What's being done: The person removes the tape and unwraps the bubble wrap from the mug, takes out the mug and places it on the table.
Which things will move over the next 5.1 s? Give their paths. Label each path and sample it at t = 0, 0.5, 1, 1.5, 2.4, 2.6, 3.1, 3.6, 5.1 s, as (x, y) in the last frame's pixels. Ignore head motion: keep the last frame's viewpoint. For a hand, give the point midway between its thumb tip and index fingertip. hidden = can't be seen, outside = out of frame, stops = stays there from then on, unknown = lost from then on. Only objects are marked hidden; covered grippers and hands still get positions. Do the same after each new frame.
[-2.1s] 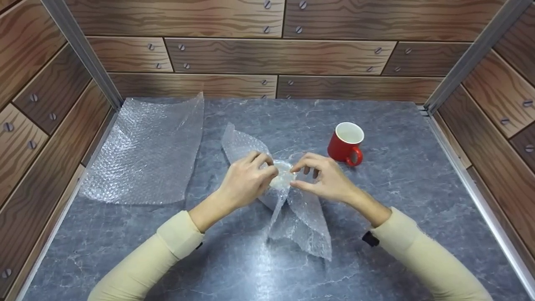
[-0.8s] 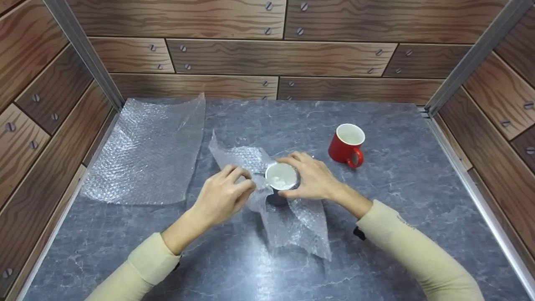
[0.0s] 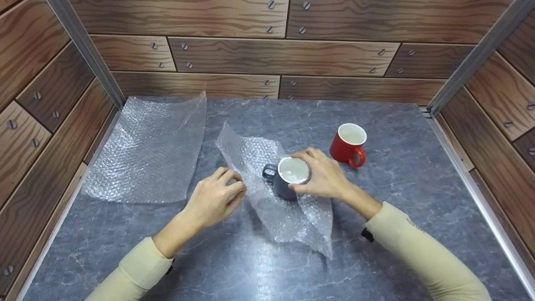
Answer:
left hand: (252, 194) (239, 204) (227, 214) (219, 218) (219, 212) (227, 204) (255, 188) (283, 179) (294, 177)

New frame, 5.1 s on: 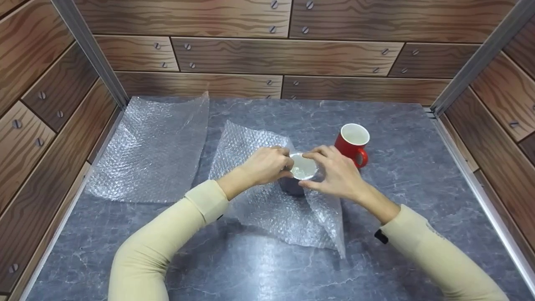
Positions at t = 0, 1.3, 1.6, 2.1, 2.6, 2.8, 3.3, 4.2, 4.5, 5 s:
clear bubble wrap sheet: (276, 188) (278, 188) (278, 188) (279, 188) (282, 189) (283, 189) (284, 189) (287, 188) (289, 188) (292, 189)
right hand: (308, 174) (310, 182) (314, 181) (321, 177) (330, 173) (333, 172) (337, 170) (347, 170) (354, 170) (364, 169)

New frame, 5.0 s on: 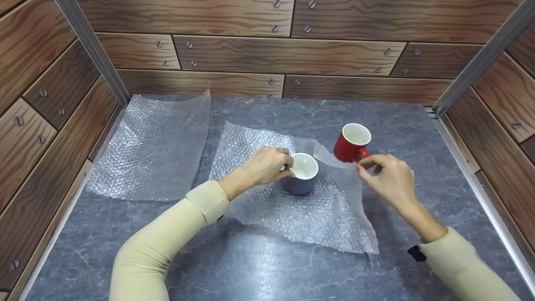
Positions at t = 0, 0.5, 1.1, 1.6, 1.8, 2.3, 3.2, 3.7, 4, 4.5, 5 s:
right hand: (365, 169) (371, 172) (377, 176) (378, 179) (378, 180) (378, 182) (368, 170) (343, 169) (327, 169) (308, 169) (304, 173)

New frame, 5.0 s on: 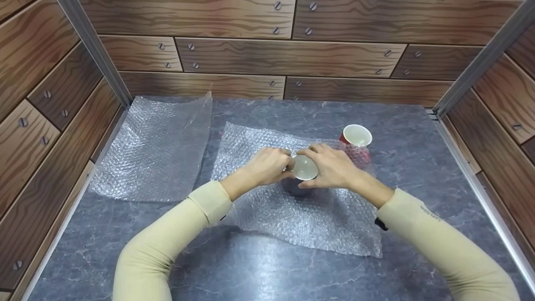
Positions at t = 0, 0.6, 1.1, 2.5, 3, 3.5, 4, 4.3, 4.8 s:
dark gray mug: (301, 175) (301, 175) (300, 176) (300, 177) (309, 179) (326, 180) (345, 181) (360, 179) (384, 179)
clear bubble wrap sheet: (297, 188) (297, 188) (297, 188) (296, 188) (293, 189) (289, 188) (286, 186) stops
left hand: (299, 177) (296, 182) (293, 206) (291, 222) (288, 222) (284, 220) (276, 217) (272, 214) (268, 210)
right hand: (305, 174) (306, 175) (305, 175) (305, 177) (314, 180) (331, 181) (349, 181) (362, 179) (386, 179)

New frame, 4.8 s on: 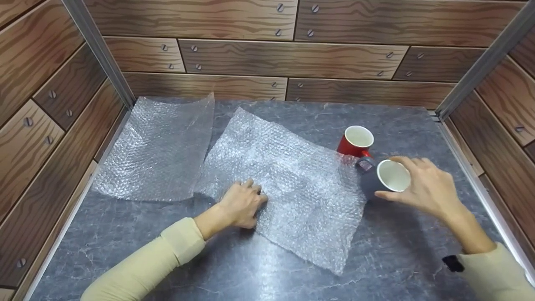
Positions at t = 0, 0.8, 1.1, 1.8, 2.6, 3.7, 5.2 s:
dark gray mug: (385, 180) (409, 175) (407, 168) (401, 161) (402, 161) stops
left hand: (269, 211) (266, 210) (265, 209) (265, 209) (264, 209) (265, 208) (260, 204)
right hand: (388, 180) (411, 174) (411, 166) (406, 158) (408, 158) (366, 168) (335, 210)

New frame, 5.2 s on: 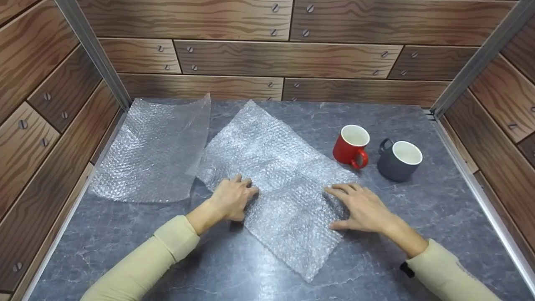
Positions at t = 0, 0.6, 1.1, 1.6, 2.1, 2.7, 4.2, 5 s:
clear bubble wrap sheet: (278, 181) (278, 180) (279, 174) (277, 171) (275, 170) (273, 168) (270, 162) (263, 159)
left hand: (257, 204) (258, 201) (269, 207) (281, 217) (286, 223) (285, 223) (262, 215) (246, 207)
right hand: (332, 209) (328, 211) (321, 210) (315, 209) (312, 208) (308, 206) (320, 209) (309, 211)

